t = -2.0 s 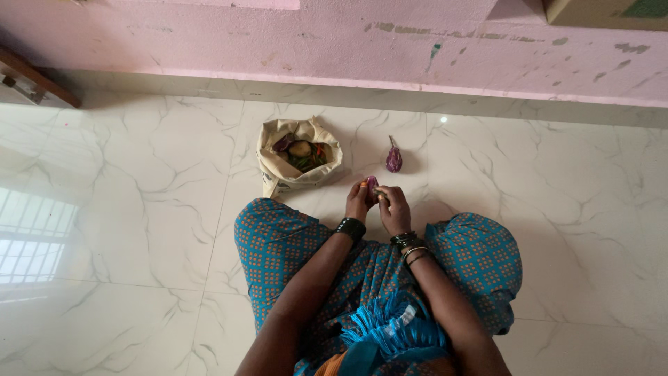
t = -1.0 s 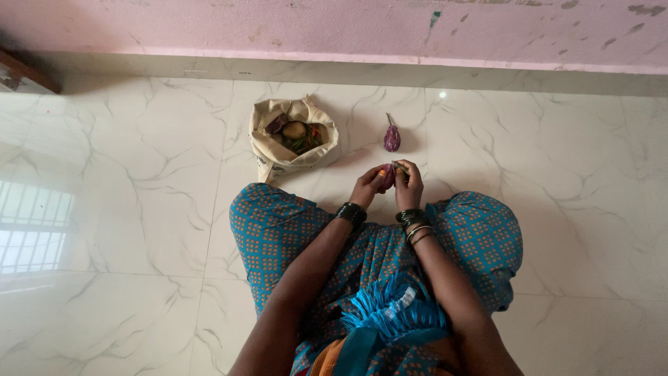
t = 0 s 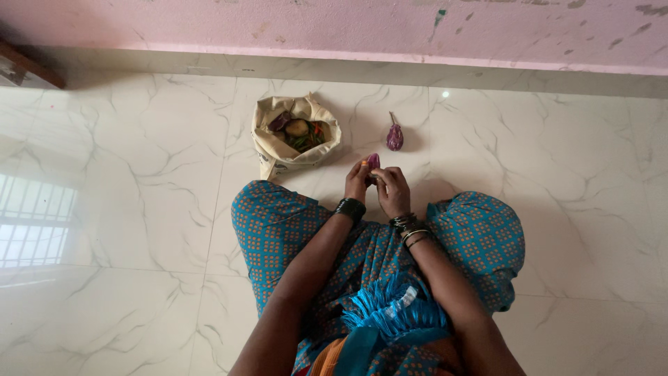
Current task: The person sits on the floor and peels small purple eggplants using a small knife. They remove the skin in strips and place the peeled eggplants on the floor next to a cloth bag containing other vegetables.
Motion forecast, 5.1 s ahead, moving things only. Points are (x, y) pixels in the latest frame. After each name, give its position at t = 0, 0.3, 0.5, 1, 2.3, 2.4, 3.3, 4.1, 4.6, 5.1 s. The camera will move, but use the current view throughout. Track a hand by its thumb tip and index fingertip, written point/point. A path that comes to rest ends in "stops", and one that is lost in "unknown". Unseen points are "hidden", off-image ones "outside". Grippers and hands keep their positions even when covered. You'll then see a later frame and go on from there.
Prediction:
small purple eggplant: (374, 164) (384, 177) (381, 174) (385, 176) (383, 172) (377, 171) (387, 177) stops
wadded olive patterned cloth: (376, 178) (395, 172) (391, 172) (397, 172) (399, 173) (390, 173) (399, 174) stops
left hand: (366, 165)/(371, 158) (380, 170)/(386, 166) (375, 168)/(379, 161) (380, 170)/(383, 163) (379, 171)/(380, 163) (374, 169)/(375, 160) (379, 173)/(383, 165) (375, 172)/(380, 164) (384, 175)/(386, 165) (381, 175)/(381, 167)
right hand: (380, 178)/(376, 170) (395, 171)/(394, 163) (390, 173)/(389, 165) (394, 172)/(394, 164) (395, 171)/(396, 165) (390, 174)/(389, 167) (397, 174)/(397, 164) stops

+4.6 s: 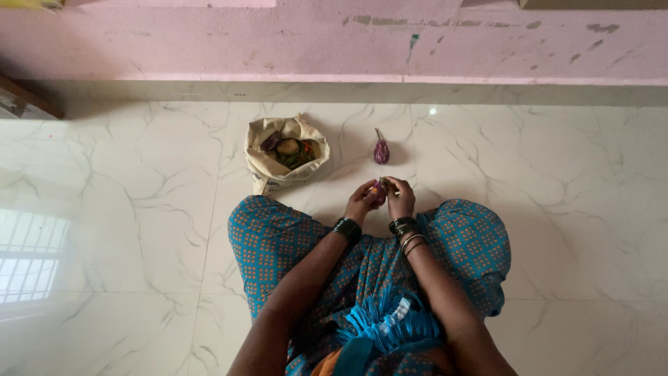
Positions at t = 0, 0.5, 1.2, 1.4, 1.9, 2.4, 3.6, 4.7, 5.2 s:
small purple eggplant: (378, 194) (375, 193) (374, 194) (362, 186) (367, 186) (376, 190) (380, 193) (363, 184) (366, 187)
wadded olive patterned cloth: (388, 186) (386, 187) (380, 185) (372, 189) (378, 186) (385, 181) (388, 183) (373, 189) (379, 186)
left hand: (373, 188)/(375, 179) (371, 188)/(371, 181) (373, 189)/(371, 180) (362, 180)/(360, 176) (362, 184)/(363, 177) (369, 185)/(372, 180) (378, 189)/(379, 182) (356, 178)/(360, 174) (362, 183)/(362, 177)
right hand: (387, 185)/(386, 177) (385, 187)/(383, 180) (384, 185)/(381, 175) (377, 190)/(373, 180) (380, 187)/(377, 177) (385, 184)/(384, 174) (392, 183)/(388, 175) (377, 188)/(371, 179) (381, 187)/(379, 180)

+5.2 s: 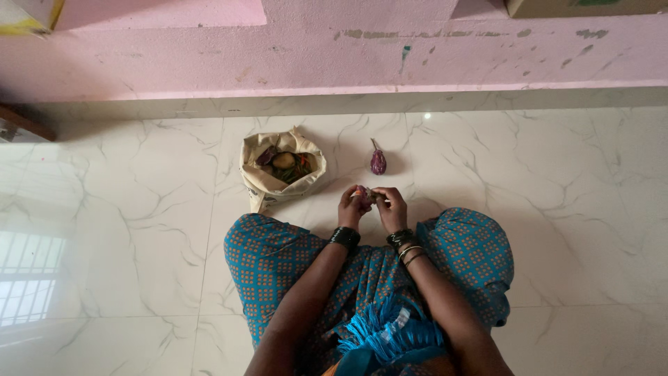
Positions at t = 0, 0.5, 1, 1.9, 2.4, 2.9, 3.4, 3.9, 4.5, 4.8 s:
small purple eggplant: (363, 196) (375, 200) (363, 197) (374, 201) (380, 202) (362, 199) (354, 192) (369, 197) (380, 201) (365, 190)
wadded olive patterned cloth: (376, 196) (385, 193) (373, 200) (385, 195) (389, 190) (369, 200) (364, 200) (381, 196) (390, 191) (370, 198)
left hand: (359, 193)/(358, 186) (373, 198)/(373, 191) (359, 196)/(362, 188) (371, 199)/(372, 190) (375, 200)/(378, 194) (356, 188)/(363, 186) (352, 190)/(352, 184) (365, 193)/(363, 186) (375, 199)/(375, 194) (361, 192)/(363, 185)
right hand: (378, 197)/(375, 190) (385, 195)/(383, 188) (378, 200)/(373, 192) (384, 195)/(383, 187) (390, 193)/(389, 183) (372, 201)/(368, 193) (371, 202)/(366, 195) (382, 195)/(380, 188) (388, 192)/(386, 185) (377, 201)/(372, 193)

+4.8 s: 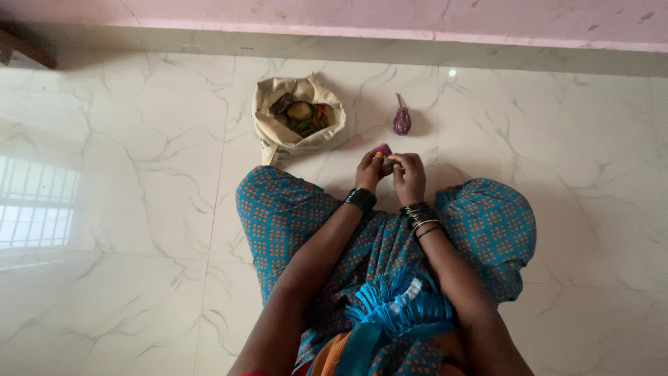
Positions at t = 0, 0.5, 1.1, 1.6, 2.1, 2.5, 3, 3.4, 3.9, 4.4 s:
small purple eggplant: (383, 154) (382, 155) (388, 156) (401, 168) (390, 167) (387, 163) (374, 155) (386, 160) (380, 153) (391, 165)
wadded olive patterned cloth: (390, 163) (391, 163) (397, 160) (414, 155) (401, 156) (404, 154) (382, 165) (398, 160) (385, 166) (406, 161)
left hand: (380, 155)/(382, 147) (378, 155)/(381, 147) (384, 157)/(385, 149) (399, 169)/(398, 158) (386, 160)/(392, 152) (380, 156)/(386, 151) (370, 152)/(371, 147) (383, 158)/(384, 152) (369, 152)/(379, 149) (384, 157)/(393, 157)
right hand: (397, 167)/(393, 158) (396, 165)/(392, 157) (401, 163)/(398, 154) (415, 158)/(415, 149) (403, 159)/(405, 151) (407, 157)/(409, 148) (388, 166)/(383, 157) (400, 160)/(397, 152) (391, 168)/(386, 161) (404, 160)/(403, 152)

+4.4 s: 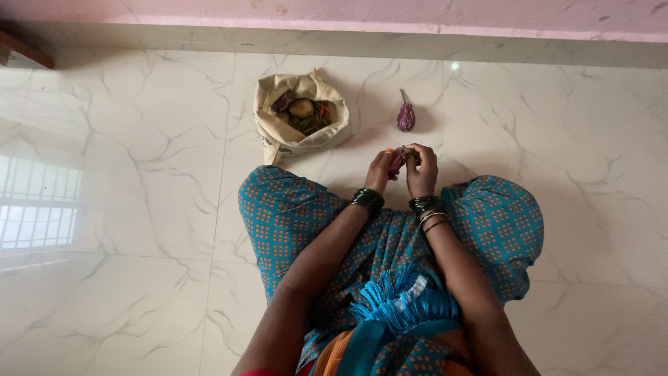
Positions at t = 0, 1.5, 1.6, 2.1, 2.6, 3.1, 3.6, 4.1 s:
small purple eggplant: (396, 160) (382, 157) (378, 154) (381, 159) (406, 152) (421, 116) (417, 127) (417, 127)
wadded olive patterned cloth: (411, 156) (390, 161) (382, 168) (385, 164) (417, 153) (427, 126) (441, 133) (438, 145)
left hand: (388, 152)/(397, 152) (370, 147)/(379, 148) (364, 146)/(375, 147) (368, 148)/(378, 150) (390, 149)/(385, 139) (386, 161)/(392, 152) (395, 160)/(400, 161) (378, 164)/(381, 165)
right hand: (410, 155)/(409, 147) (393, 164)/(389, 155) (390, 167)/(384, 158) (391, 165)/(387, 157) (404, 154)/(411, 141) (422, 126)/(425, 108) (441, 128)/(449, 117) (434, 145)/(438, 134)

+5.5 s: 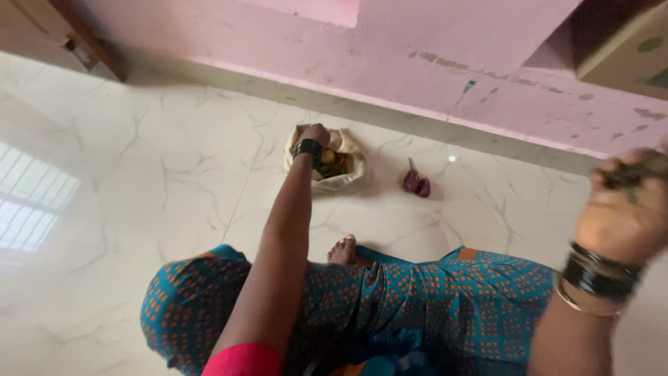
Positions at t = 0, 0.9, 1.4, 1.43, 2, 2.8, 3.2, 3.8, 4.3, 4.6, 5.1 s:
wadded olive patterned cloth: (633, 173) (413, 214) (370, 222) (370, 222) (403, 163) (445, 130) (437, 133) (460, 136) (438, 139) (467, 130) (441, 137)
purple eggplant with long stem: hidden hidden hidden hidden (355, 125) (431, 128) (435, 127) (445, 137) (439, 122) (446, 137) (436, 130)
left hand: (328, 134)/(325, 134) (319, 142)/(312, 134) (323, 142)/(311, 131) (324, 143)/(312, 131) (348, 111)/(350, 113) (422, 120)/(435, 113) (425, 118)/(437, 119) (439, 128)/(447, 126) (427, 113)/(436, 120) (442, 121)/(448, 133) (425, 120)/(437, 126)
right hand: outside (336, 266)/(331, 262) (372, 225)/(372, 223) (373, 226)/(372, 223) (406, 165)/(401, 157) (446, 137)/(448, 115) (444, 140)/(444, 124) (456, 136)/(463, 131) (436, 138)/(441, 128) (461, 129)/(468, 123) (440, 137)/(445, 126)

